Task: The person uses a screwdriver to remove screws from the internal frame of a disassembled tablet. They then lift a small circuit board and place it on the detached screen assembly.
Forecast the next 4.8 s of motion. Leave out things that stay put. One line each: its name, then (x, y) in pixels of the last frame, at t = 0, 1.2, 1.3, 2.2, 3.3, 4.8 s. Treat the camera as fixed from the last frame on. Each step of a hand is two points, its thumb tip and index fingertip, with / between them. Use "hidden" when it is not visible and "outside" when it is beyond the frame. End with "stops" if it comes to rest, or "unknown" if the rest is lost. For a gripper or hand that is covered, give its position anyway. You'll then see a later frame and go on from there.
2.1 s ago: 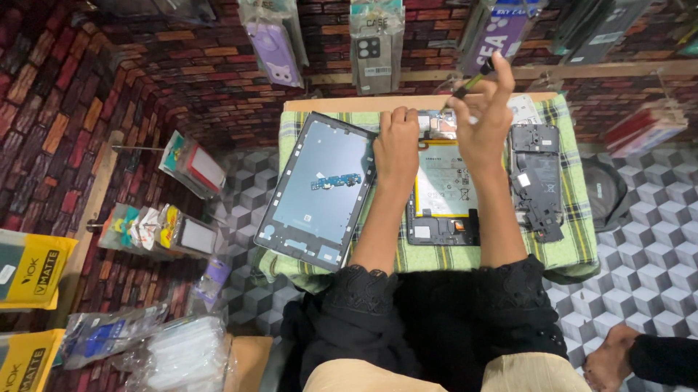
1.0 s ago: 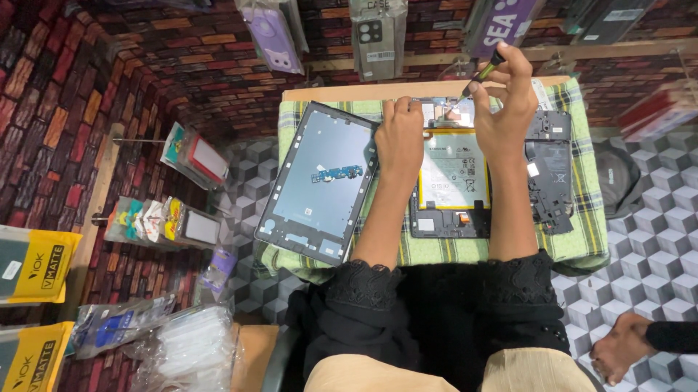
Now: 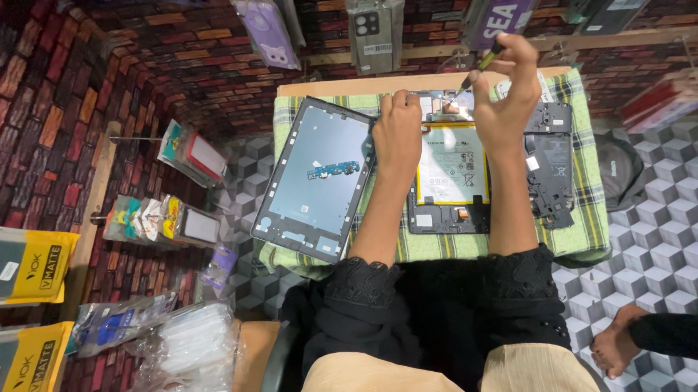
black and green precision screwdriver: (479, 68) (488, 66) (488, 64) (493, 64) (493, 65) (471, 69)
left hand: (406, 119)/(410, 100) (409, 120)/(412, 102) (410, 118)/(412, 102) (413, 119)/(413, 101) (420, 117)/(418, 93) (425, 104)/(423, 101)
right hand: (474, 72)/(503, 38) (483, 70)/(510, 35) (481, 77)/(509, 41) (481, 78)/(512, 36) (479, 71)/(522, 36) (462, 77)/(494, 46)

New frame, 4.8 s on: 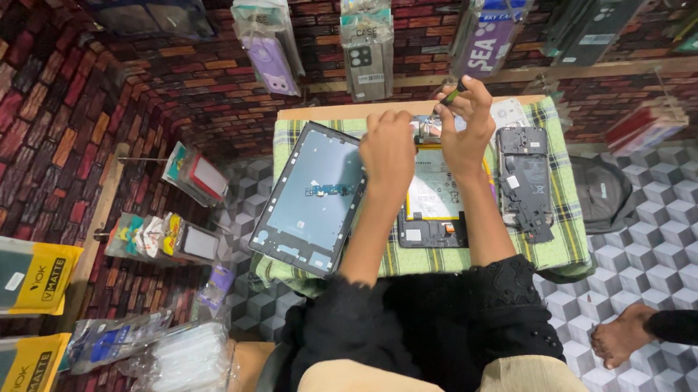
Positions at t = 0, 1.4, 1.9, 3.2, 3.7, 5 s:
left hand: (408, 129)/(406, 126) (402, 139)/(406, 122) (404, 139)/(407, 120) (402, 140)/(406, 120) (421, 127)/(419, 111) (384, 150)/(389, 137)
right hand: (440, 105)/(465, 79) (448, 99)/(465, 72) (439, 100)/(463, 77) (435, 101)/(456, 74) (449, 99)/(480, 72) (433, 115)/(453, 83)

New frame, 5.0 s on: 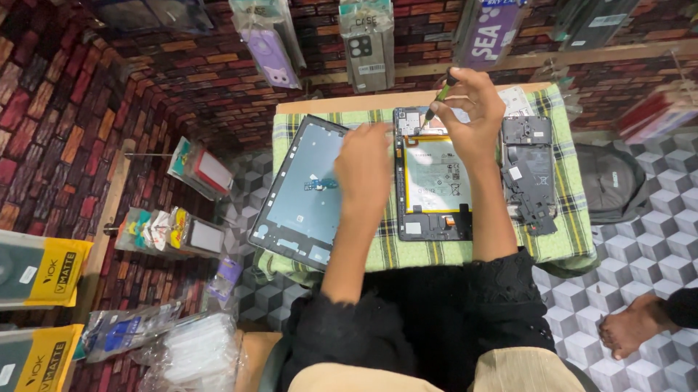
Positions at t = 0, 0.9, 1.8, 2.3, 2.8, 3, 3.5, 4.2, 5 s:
black and green precision screwdriver: (440, 99) (428, 102) stops
left hand: (383, 142)/(388, 128) (397, 126)/(394, 114) (395, 126)/(396, 116) (397, 126)/(395, 113) (396, 126)/(396, 112) (395, 125)/(396, 114) (395, 126)/(396, 115) (395, 124)/(380, 115) (394, 120)/(397, 111)
right hand: (433, 105)/(452, 73) (423, 108)/(437, 77) (422, 109)/(435, 79) (426, 109)/(438, 81) (423, 112)/(436, 85) (433, 111)/(444, 82) stops

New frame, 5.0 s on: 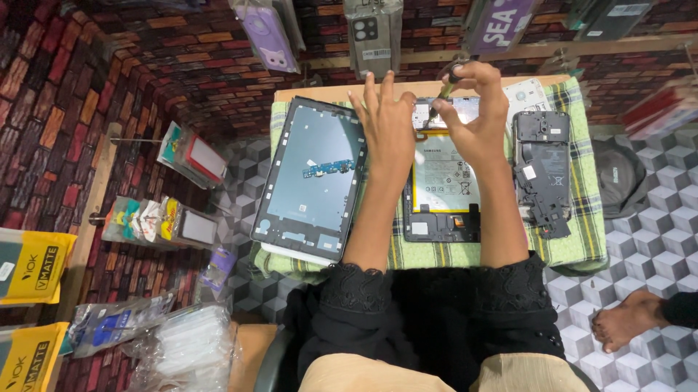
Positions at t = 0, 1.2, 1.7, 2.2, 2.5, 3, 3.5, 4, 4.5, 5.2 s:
black and green precision screwdriver: (444, 94) (452, 97) (459, 86) (487, 79) (486, 81) (486, 81) (482, 85) (473, 88) (473, 95) (467, 93)
left hand: (403, 113)/(408, 104) (413, 124)/(413, 110) (418, 124)/(421, 115) (390, 148)/(382, 151) (334, 202)/(322, 196) (439, 111)/(431, 99) (437, 117)/(431, 103) stops
right hand: (436, 103)/(460, 73) (446, 106)/(467, 76) (448, 91)/(490, 60) (474, 78)/(523, 48) (472, 81)/(519, 50) (474, 86)/(508, 45) (469, 89)/(501, 52) (461, 91)/(489, 54) (470, 97)/(492, 73) (462, 102)/(482, 72)

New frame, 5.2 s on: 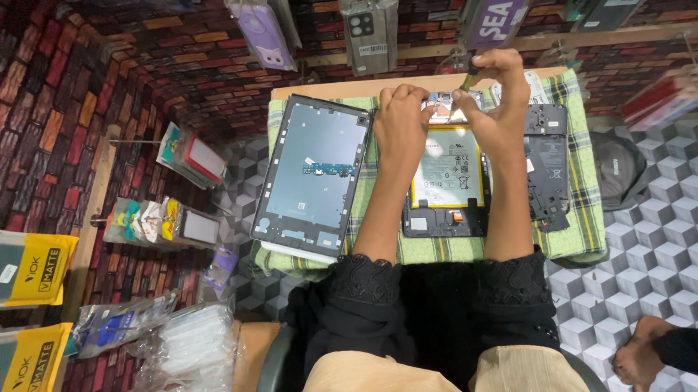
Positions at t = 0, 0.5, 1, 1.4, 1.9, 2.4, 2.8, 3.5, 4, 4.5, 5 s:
black and green precision screwdriver: (466, 85) (471, 86) (467, 82) (471, 80) (496, 74) (503, 76) (509, 73) (496, 76) (492, 78) (486, 80) (487, 87)
left hand: (433, 110)/(425, 97) (432, 110)/(425, 96) (432, 110)/(426, 95) (425, 109)/(427, 95) (447, 113)/(442, 109) (335, 198)/(335, 190) (394, 150)/(396, 137) (427, 110)/(422, 97) stops
right hand: (462, 94)/(481, 63) (469, 92)/(487, 64) (464, 91)/(484, 63) (460, 90)/(487, 56) (484, 76)/(536, 53) (490, 75)/(540, 52) (495, 70)/(543, 45) (482, 76)/(517, 40) (477, 77)/(510, 41) (477, 90)/(499, 50) (491, 85)/(507, 58)

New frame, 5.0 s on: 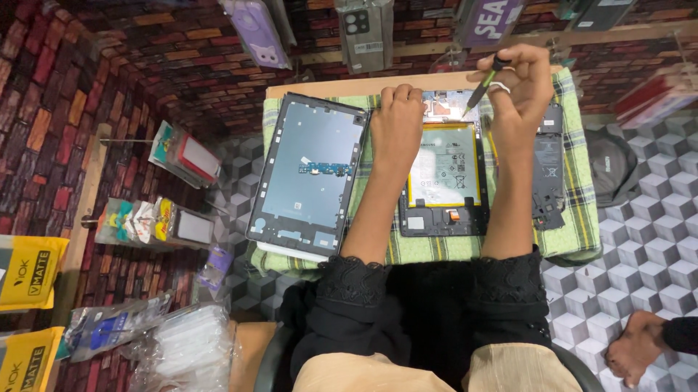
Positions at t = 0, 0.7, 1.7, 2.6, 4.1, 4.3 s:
black and green precision screwdriver: (483, 86) (486, 87) (484, 77) (485, 78) (545, 67) (544, 66)
left hand: (422, 109)/(416, 99) (423, 110)/(415, 98) (424, 108)/(416, 97) (424, 108)/(416, 97) (465, 137)/(479, 134) (462, 137)/(479, 128)
right hand: (487, 85)/(502, 57) (486, 84)/(505, 58) (479, 83)/(502, 57) (479, 83)/(502, 50) (533, 60)/(599, 47) (530, 59)/(598, 46)

